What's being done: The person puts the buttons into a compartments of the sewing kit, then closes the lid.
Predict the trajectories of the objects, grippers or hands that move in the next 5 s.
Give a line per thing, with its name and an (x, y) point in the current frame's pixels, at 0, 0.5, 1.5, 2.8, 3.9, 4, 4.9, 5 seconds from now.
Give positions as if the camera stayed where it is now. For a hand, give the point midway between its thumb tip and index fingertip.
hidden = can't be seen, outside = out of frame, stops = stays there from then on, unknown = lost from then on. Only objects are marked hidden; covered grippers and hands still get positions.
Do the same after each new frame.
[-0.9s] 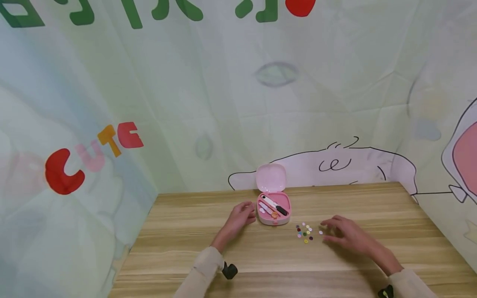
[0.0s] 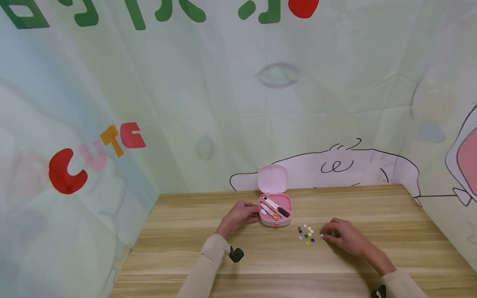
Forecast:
small white button: (322, 235) (322, 236) (313, 226) (289, 204) (285, 205) stops
right hand: (311, 234) (311, 235) (303, 225) (277, 201) (292, 215) (294, 219) (295, 226) (295, 227)

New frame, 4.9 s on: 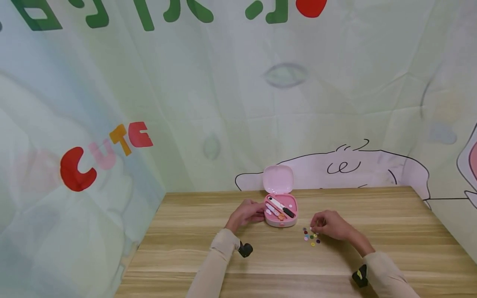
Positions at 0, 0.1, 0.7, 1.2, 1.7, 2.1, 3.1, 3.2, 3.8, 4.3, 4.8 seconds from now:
small white button: (311, 228) (311, 228) (311, 228) (309, 228) (300, 213) (295, 202) (291, 200) stops
right hand: (301, 227) (301, 227) (300, 228) (299, 224) (291, 210) (286, 201) (289, 200) (291, 202) (305, 224) (308, 234) (306, 231)

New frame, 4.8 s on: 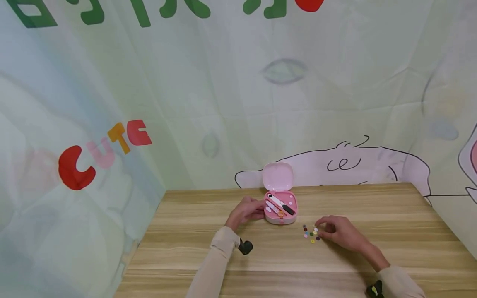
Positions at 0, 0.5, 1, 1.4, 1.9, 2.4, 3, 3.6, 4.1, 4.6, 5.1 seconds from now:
small white button: (315, 227) (317, 229) (318, 230) (321, 233) (321, 233) (321, 230) (312, 215) (299, 203) (294, 199) stops
right hand: (306, 229) (307, 231) (307, 232) (310, 232) (311, 231) (311, 229) (301, 213) (289, 201) (283, 197) (284, 197) (292, 207)

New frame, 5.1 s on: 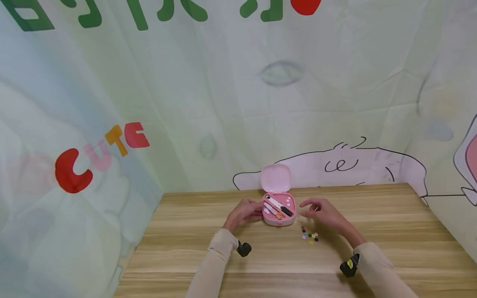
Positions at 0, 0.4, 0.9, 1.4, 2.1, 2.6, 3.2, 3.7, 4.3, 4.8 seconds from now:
small white button: (316, 234) (316, 234) (316, 234) (316, 234) (317, 233) (316, 231) (302, 216) (295, 210) (293, 205) (291, 205)
right hand: (290, 208) (303, 219) (305, 230) (305, 233) (307, 232) (306, 228) (292, 214) (284, 208) (282, 204) (281, 203)

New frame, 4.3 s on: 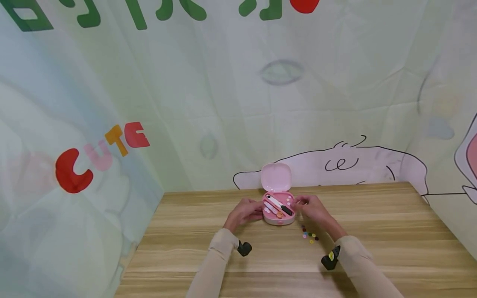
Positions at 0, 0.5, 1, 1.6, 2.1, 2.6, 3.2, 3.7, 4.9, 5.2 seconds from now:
dark navy button: (317, 238) (317, 238) (317, 238) (317, 238) (317, 238) (317, 238) (314, 235) (315, 235) (311, 228) (303, 221)
right hand: (282, 203) (281, 202) (281, 200) (290, 206) (300, 221) (302, 232) (303, 233) (304, 234) (301, 225) (294, 218)

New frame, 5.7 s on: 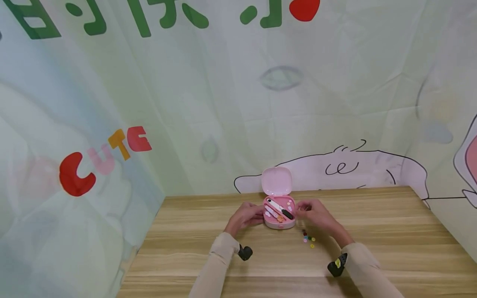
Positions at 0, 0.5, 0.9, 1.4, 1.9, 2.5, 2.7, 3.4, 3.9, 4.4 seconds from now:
right hand: (284, 210) (282, 206) (283, 205) (287, 205) (296, 225) (301, 238) (302, 238) (302, 238) (302, 237) (299, 231)

